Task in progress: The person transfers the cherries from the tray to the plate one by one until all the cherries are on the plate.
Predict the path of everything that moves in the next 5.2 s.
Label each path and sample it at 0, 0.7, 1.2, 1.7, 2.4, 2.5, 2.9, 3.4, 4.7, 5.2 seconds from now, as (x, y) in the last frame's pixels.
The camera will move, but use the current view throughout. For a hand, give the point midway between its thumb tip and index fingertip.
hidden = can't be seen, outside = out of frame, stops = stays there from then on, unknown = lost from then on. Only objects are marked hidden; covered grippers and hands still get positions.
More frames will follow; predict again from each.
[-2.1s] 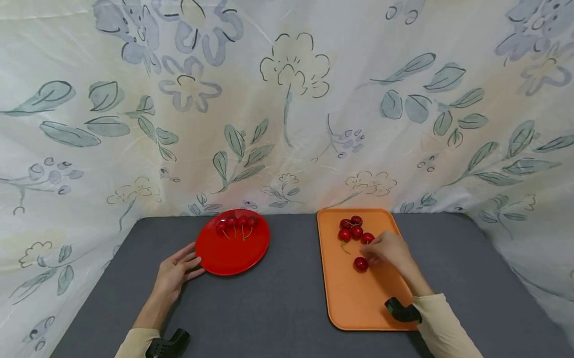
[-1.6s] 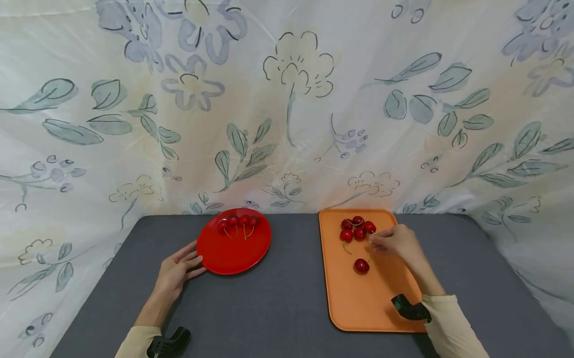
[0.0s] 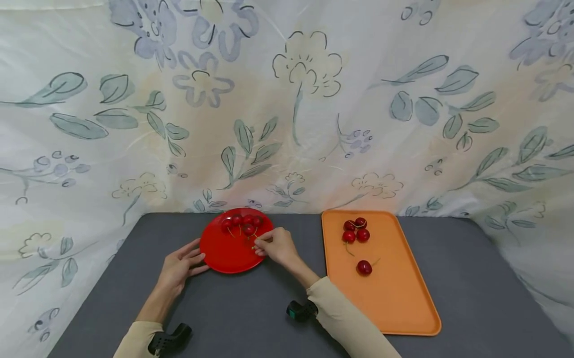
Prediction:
red cherry: (248, 229) (237, 227) stops
right hand: (256, 243) (242, 240) (240, 239) (238, 250) (271, 227) (285, 217) (347, 209) (387, 248) (374, 271) (367, 275)

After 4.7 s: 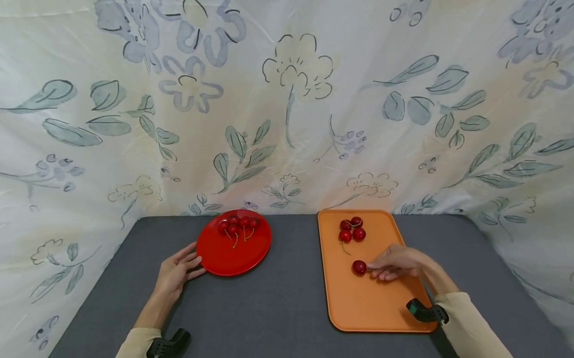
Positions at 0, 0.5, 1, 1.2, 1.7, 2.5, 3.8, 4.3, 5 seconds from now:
red cherry: (360, 267) (354, 270) (331, 245) (317, 234) (278, 228) (247, 229) stops
right hand: (371, 270) (364, 275) (341, 256) (326, 244) (284, 239) (252, 238) (251, 231) (277, 225) (332, 235)

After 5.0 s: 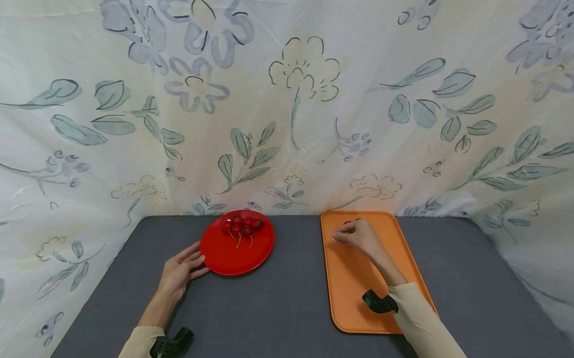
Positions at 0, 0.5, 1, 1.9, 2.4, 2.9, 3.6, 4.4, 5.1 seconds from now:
red cherry: (348, 238) (348, 238) (348, 239) (309, 230) (279, 228) (257, 232) stops
right hand: (336, 236) (348, 253) (352, 254) (319, 240) (286, 240) (265, 241) (262, 241) (337, 235) (362, 249)

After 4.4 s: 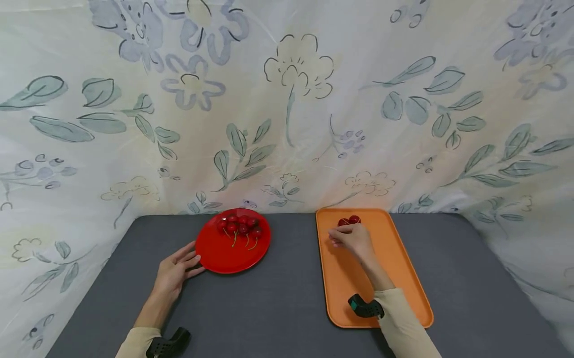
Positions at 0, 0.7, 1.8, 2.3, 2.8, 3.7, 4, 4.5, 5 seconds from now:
red cherry: (356, 232) (356, 232) (353, 231) (344, 234) (327, 229) (261, 233) (246, 238) (240, 239) (235, 242)
right hand: (332, 232) (357, 246) (358, 240) (355, 238) (335, 236) (268, 241) (251, 246) (245, 245) (245, 245)

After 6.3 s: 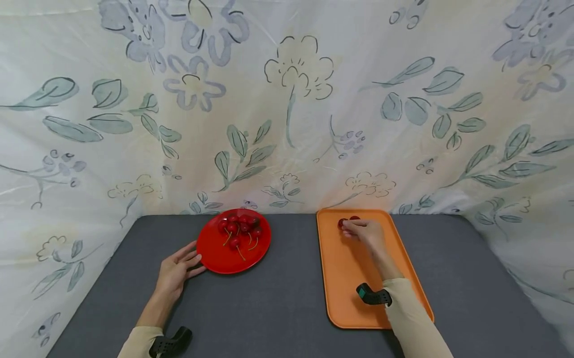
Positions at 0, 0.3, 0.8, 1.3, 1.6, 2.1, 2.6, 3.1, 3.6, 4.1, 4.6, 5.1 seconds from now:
red cherry: (354, 219) (354, 219) (354, 220) (356, 216) (360, 213) (355, 209) (319, 214) (289, 221) (255, 231) (245, 235) stops
right hand: (348, 223) (358, 227) (355, 225) (355, 225) (359, 222) (357, 220) (323, 226) (292, 232) (258, 243) (248, 247) (249, 248) (264, 229)

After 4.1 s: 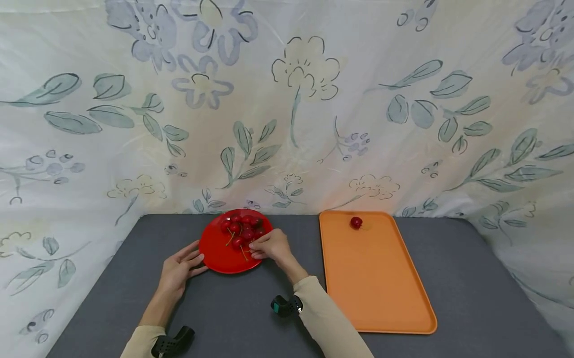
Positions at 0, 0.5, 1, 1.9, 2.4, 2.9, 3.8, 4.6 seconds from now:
red cherry: (356, 223) (356, 223) (356, 223) (356, 223) (356, 219) (356, 215) (317, 220) (265, 234)
right hand: (251, 247) (251, 248) (267, 229) (357, 215) (372, 229) (367, 227) (320, 232) (269, 247)

